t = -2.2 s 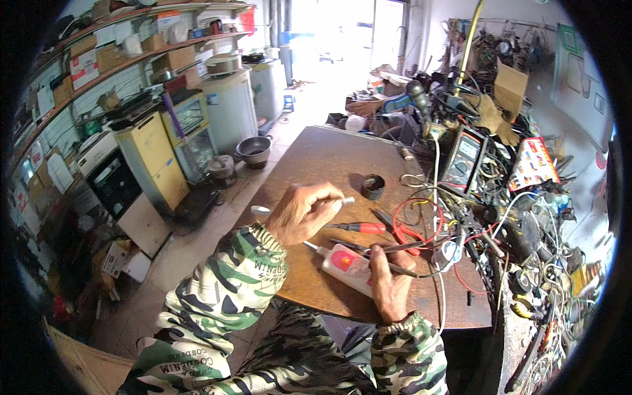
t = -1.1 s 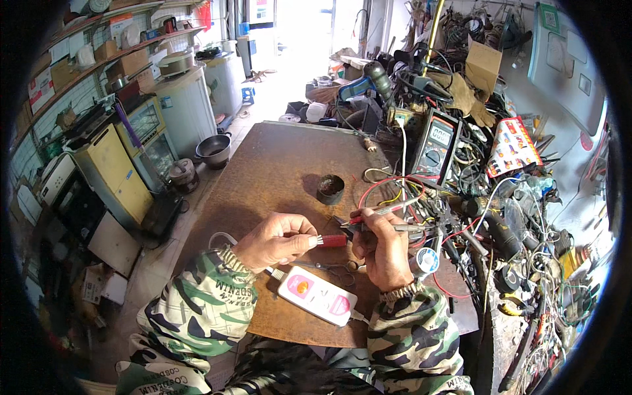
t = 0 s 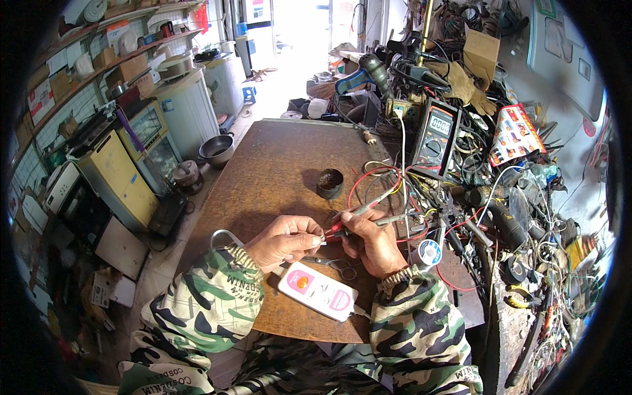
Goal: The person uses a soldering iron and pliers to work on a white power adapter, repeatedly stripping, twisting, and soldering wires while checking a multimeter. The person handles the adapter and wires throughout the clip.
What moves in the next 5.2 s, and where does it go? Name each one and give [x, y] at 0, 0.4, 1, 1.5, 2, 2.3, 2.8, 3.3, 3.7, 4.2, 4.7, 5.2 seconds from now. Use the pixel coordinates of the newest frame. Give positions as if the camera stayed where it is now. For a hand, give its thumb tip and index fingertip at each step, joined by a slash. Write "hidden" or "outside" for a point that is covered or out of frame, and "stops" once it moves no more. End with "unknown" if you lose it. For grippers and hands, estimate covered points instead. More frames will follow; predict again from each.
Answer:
right hand: [347, 215]/[339, 224] [346, 215]/[340, 225] [345, 215]/[339, 227] [345, 215]/[341, 230] [344, 216]/[340, 231] [343, 216]/[341, 231] [343, 217]/[341, 233] [336, 222]/[338, 239] [335, 223]/[339, 239] [343, 218]/[340, 233] stops

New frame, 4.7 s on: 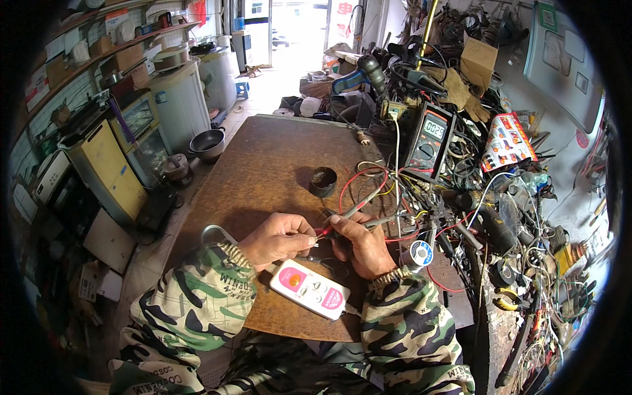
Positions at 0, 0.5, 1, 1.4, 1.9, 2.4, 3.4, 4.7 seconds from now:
white cable with connector end: [312, 242] [313, 240] [313, 240] [315, 240] [316, 241] [319, 241] [305, 234] [226, 225]
pair of red and black multimeter probes: [357, 217] [355, 217] [354, 216] [355, 217] [356, 218] [360, 219] [371, 210] [361, 235]
left hand: [313, 241]/[313, 241] [315, 240]/[314, 240] [315, 240]/[315, 241] [316, 240]/[316, 241] [317, 240]/[317, 240] [322, 240]/[321, 241] [306, 232]/[305, 233] [295, 299]/[320, 265]
right hand: [336, 219]/[331, 227] [337, 214]/[335, 228] [337, 214]/[335, 228] [339, 215]/[336, 226] [341, 216]/[337, 228] [344, 218]/[341, 230] [346, 209]/[346, 223] [368, 258]/[374, 262]

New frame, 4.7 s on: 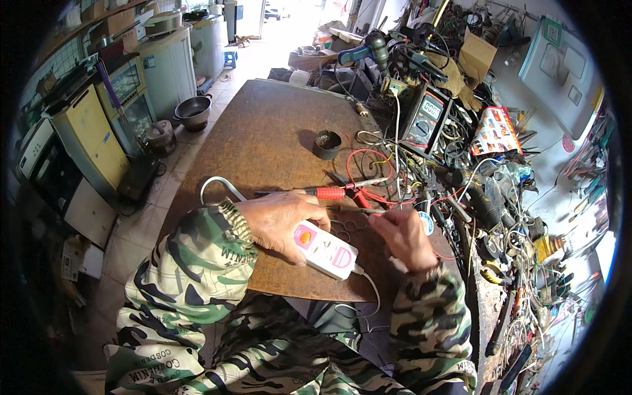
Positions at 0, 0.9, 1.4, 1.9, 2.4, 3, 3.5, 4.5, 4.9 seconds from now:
white cable with connector end: [225, 184] [225, 184] [225, 184] [225, 184] [225, 184] [225, 184] [225, 184] [313, 171] [318, 174]
left hand: [300, 263]/[325, 227] [301, 268]/[323, 233] [301, 267]/[324, 231] [300, 269]/[323, 232] [300, 269]/[322, 231] [301, 265]/[323, 229] [302, 269]/[324, 233] [310, 177]/[316, 183] [317, 180]/[324, 185]
right hand: [372, 221]/[376, 227] [337, 284]/[336, 252] [327, 282]/[325, 246] [327, 282]/[327, 244] [334, 287]/[339, 255] [322, 282]/[322, 243] [347, 270]/[356, 236] [370, 205]/[386, 218] [386, 197]/[390, 210]

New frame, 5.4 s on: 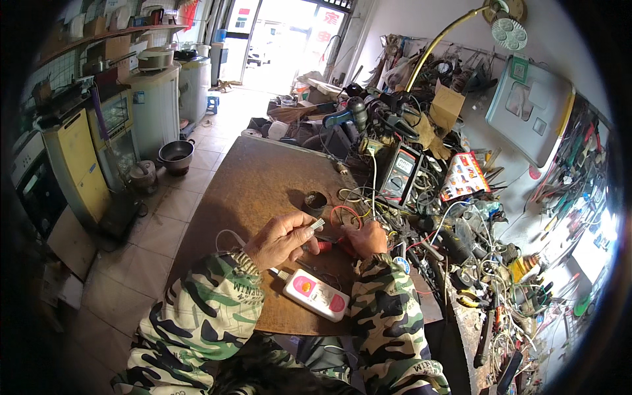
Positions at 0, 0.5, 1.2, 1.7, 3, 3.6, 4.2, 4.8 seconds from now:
white cable with connector end: [314, 225] [305, 226] [300, 237] [307, 248] [308, 254] stops
pair of red and black multimeter probes: [351, 235] [367, 227] [353, 239] [353, 232] [343, 232] stops
left hand: [312, 229]/[320, 232] [304, 225]/[306, 231] [299, 237]/[298, 236] [305, 248]/[304, 248] [307, 252]/[304, 253] stops
right hand: [348, 227]/[362, 237] [364, 217]/[358, 220] [335, 251]/[337, 249] [338, 233]/[336, 237] [330, 230]/[326, 235] stops

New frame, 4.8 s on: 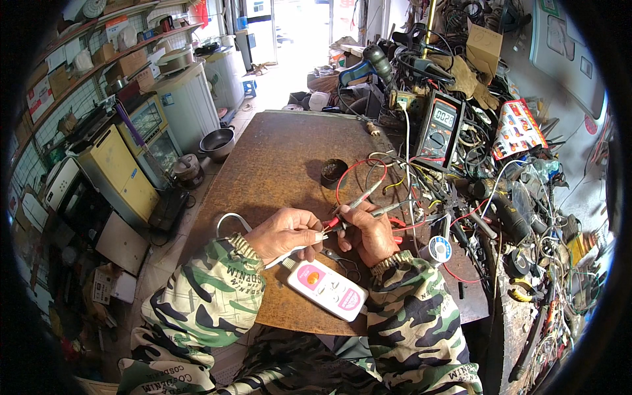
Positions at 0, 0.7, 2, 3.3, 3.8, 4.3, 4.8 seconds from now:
white cable with connector end: [320, 237] [319, 237] [315, 238] [313, 225] [313, 227] stops
left hand: [321, 236]/[320, 238] [320, 234]/[320, 237] [316, 238]/[315, 239] [312, 227]/[316, 226] [313, 230]/[315, 229] [316, 232]/[317, 232] [316, 233]/[319, 234]

